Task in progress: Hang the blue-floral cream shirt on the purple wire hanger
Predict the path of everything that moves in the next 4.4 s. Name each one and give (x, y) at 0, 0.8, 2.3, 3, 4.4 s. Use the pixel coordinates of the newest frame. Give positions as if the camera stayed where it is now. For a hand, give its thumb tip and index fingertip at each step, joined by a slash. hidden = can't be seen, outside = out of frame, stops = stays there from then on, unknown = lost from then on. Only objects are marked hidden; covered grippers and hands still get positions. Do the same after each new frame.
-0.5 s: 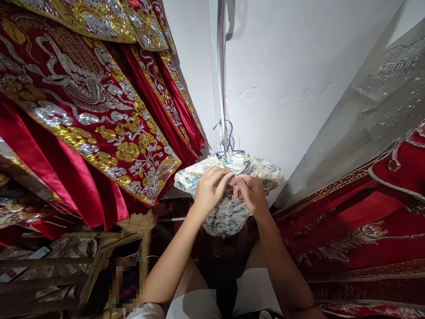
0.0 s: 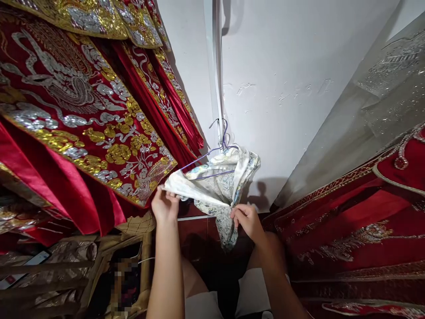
blue-floral cream shirt: (219, 191) (229, 229) (218, 217) (225, 220) (235, 205)
left hand: (159, 182)/(165, 187) (240, 221)/(243, 227) (185, 220)/(185, 226) (195, 168)/(202, 166) (193, 166)/(195, 165)
right hand: (233, 211)/(232, 219) (242, 196)/(227, 212) (245, 181)/(238, 178) (254, 195)/(241, 188) unknown

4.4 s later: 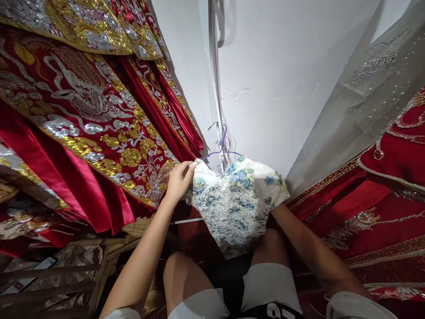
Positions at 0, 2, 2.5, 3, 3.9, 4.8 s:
blue-floral cream shirt: (236, 202) hidden (218, 208) (210, 203) (210, 201) (228, 189)

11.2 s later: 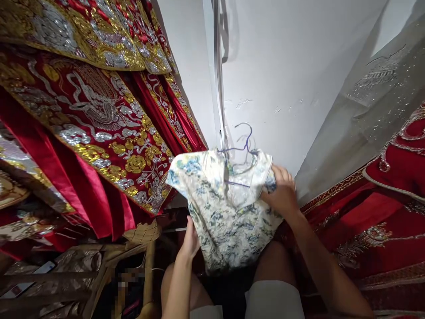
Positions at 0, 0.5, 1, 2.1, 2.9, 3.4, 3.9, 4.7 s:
blue-floral cream shirt: (226, 208) (224, 206) (217, 206) (231, 199) (228, 199) (233, 200) (235, 240) (224, 236)
purple wire hanger: (242, 159) (228, 160) stops
left hand: (198, 214)/(213, 217) (228, 244)/(224, 231) (223, 246)/(217, 235) (242, 243)/(243, 251) (200, 173)/(202, 173) (186, 200)/(187, 204) (240, 220)/(243, 220) (200, 265)/(199, 258)
right hand: (257, 190)/(264, 167) (238, 216)/(237, 207) (229, 234)/(233, 241) (236, 174)/(232, 181) (233, 194)/(235, 203) (238, 221)/(237, 230) (241, 201)/(225, 215) (233, 203)/(229, 202)

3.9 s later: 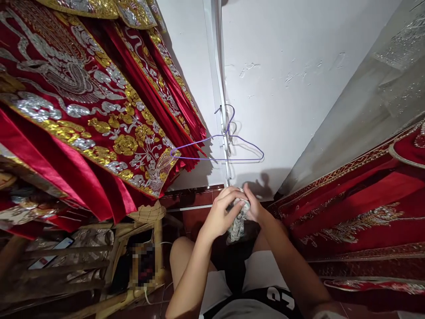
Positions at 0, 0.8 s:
blue-floral cream shirt: (238, 220) (226, 216)
left hand: (242, 201)/(245, 201) (203, 241)/(202, 234)
right hand: (244, 183)/(227, 197) (236, 185)/(231, 184)

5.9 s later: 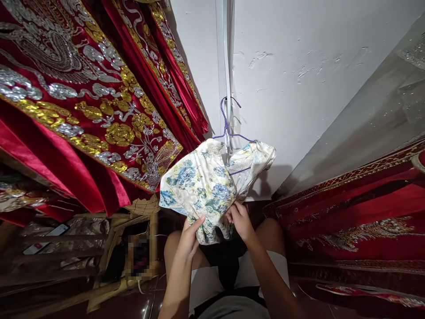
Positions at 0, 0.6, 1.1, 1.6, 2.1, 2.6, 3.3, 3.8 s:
blue-floral cream shirt: (212, 186) (231, 178) (235, 175) (221, 175) (230, 200) (225, 231) (230, 217) (225, 199)
left hand: (201, 214)/(198, 207) (229, 213)/(230, 216) (234, 193)/(235, 193) (160, 153)/(165, 155) (199, 193)/(202, 197) (216, 199)/(218, 183) (220, 210)/(220, 212) (189, 191)/(188, 195)
right hand: (227, 206)/(230, 213) (227, 205)/(231, 216) (234, 159)/(231, 169) (230, 181)/(231, 191) (237, 198)/(238, 209) (226, 214)/(213, 190) (235, 191)/(216, 184) (257, 167)/(255, 167)

